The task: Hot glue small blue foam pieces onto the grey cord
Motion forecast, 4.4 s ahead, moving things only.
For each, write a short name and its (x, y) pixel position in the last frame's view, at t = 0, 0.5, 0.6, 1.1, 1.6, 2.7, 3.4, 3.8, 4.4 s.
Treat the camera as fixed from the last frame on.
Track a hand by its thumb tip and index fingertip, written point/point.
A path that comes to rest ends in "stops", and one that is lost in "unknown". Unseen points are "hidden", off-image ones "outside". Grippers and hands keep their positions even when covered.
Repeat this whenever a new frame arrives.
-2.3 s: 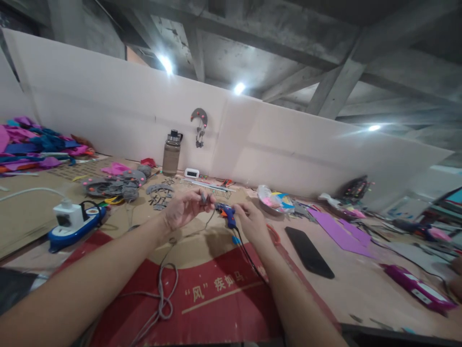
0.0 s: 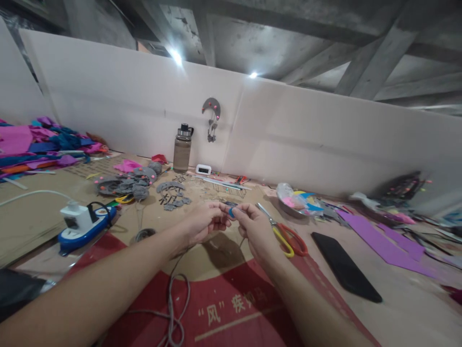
grey cord: (174, 301) (174, 303) (175, 303) (174, 304) (175, 303) (176, 305) (177, 304) (176, 304) (176, 311)
small blue foam piece: (231, 212) (231, 212) (231, 211) (223, 204) (228, 207) (235, 206) (230, 208) (228, 202) (212, 182)
left hand: (231, 216)/(232, 213) (233, 213)/(231, 214) (233, 212)/(229, 212) (225, 206)/(220, 204) (231, 208)/(229, 206) (229, 199)/(232, 201) (232, 207)/(229, 212) (229, 203)/(227, 205) (214, 183)/(210, 184)
right hand: (235, 209)/(237, 213) (236, 207)/(236, 214) (236, 208)/(235, 215) (236, 209)/(233, 215) (237, 208)/(233, 211) (243, 205)/(240, 210) (239, 207)/(234, 211) (236, 211)/(232, 216) (215, 236)/(213, 232)

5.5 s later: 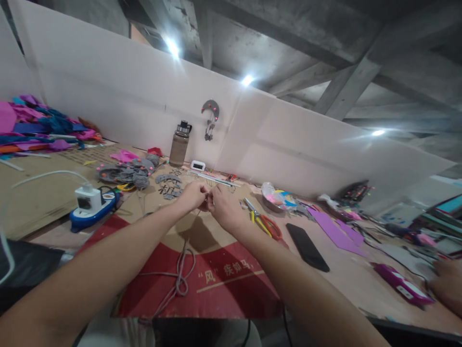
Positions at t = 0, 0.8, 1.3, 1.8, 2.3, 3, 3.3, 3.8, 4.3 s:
grey cord: (180, 273) (154, 250) (158, 251) (161, 255) (167, 256) stops
small blue foam piece: hidden (180, 155) (184, 159) (191, 161) (195, 166) (196, 168) (198, 169) (204, 180) (213, 184)
left hand: (211, 195)/(210, 197) (179, 155)/(175, 154) (185, 159)/(181, 158) (190, 161)/(187, 162) (194, 165)/(192, 165) (197, 167)/(191, 169) (201, 169)/(196, 171) (208, 179)/(204, 181) (213, 183)/(210, 186)
right hand: (211, 197)/(210, 197) (203, 239)/(203, 216) (192, 208)/(195, 194) (228, 252)/(205, 263) outside (194, 277)/(184, 239) (226, 261)/(202, 272) (198, 299)/(187, 252) (222, 187)/(223, 183)

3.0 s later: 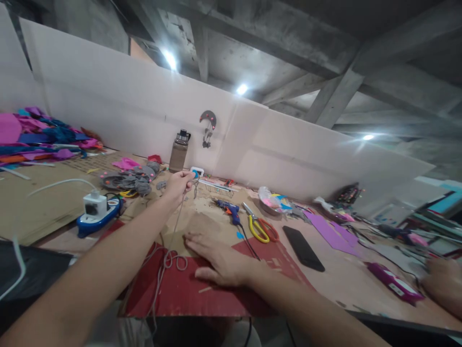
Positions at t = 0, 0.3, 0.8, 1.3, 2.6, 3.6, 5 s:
blue hot glue gun: (231, 210) (231, 210) (231, 210) hidden hidden hidden (247, 171)
small blue foam piece: (196, 174) (198, 176) (203, 185) (212, 189) (214, 196) (206, 191) (204, 189)
left hand: (197, 174)/(191, 176) (201, 175)/(196, 178) (207, 185)/(203, 187) (212, 188)/(209, 191) (217, 195)/(214, 193) (208, 192)/(207, 192) (205, 190)/(204, 189)
right hand: (197, 277)/(186, 242) (226, 259)/(204, 271) (201, 296)/(190, 254) (221, 191)/(221, 188) (224, 198)/(220, 197) (226, 198)/(222, 198) (238, 176)/(238, 172)

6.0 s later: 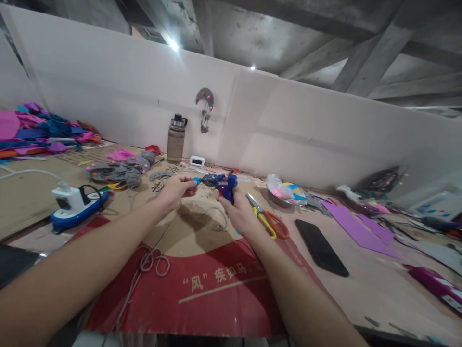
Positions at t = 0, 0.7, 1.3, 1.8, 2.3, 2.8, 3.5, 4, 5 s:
blue hot glue gun: (225, 185) (225, 184) (226, 184) (226, 184) (227, 184) (227, 184) (228, 183) (229, 192) (217, 195)
small blue foam piece: (196, 181) (199, 182) (199, 182) (200, 182) (200, 182) (200, 182) (200, 181) (202, 182) (206, 186)
right hand: (221, 196)/(220, 188) (222, 197)/(221, 187) (222, 196)/(222, 187) (222, 196)/(223, 188) (223, 196)/(223, 188) (223, 197)/(223, 188) (225, 196)/(225, 190) (228, 197)/(229, 200) (220, 195)/(217, 196)

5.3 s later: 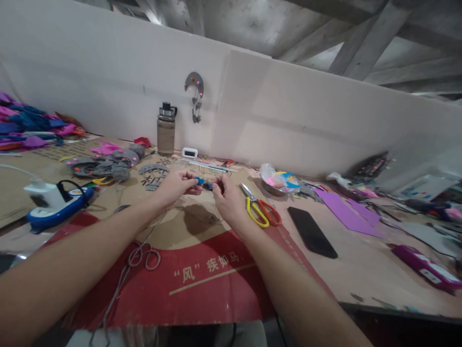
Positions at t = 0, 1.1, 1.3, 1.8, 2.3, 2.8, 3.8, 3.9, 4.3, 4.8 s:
left hand: (202, 180)/(198, 179) (207, 186)/(206, 185) stops

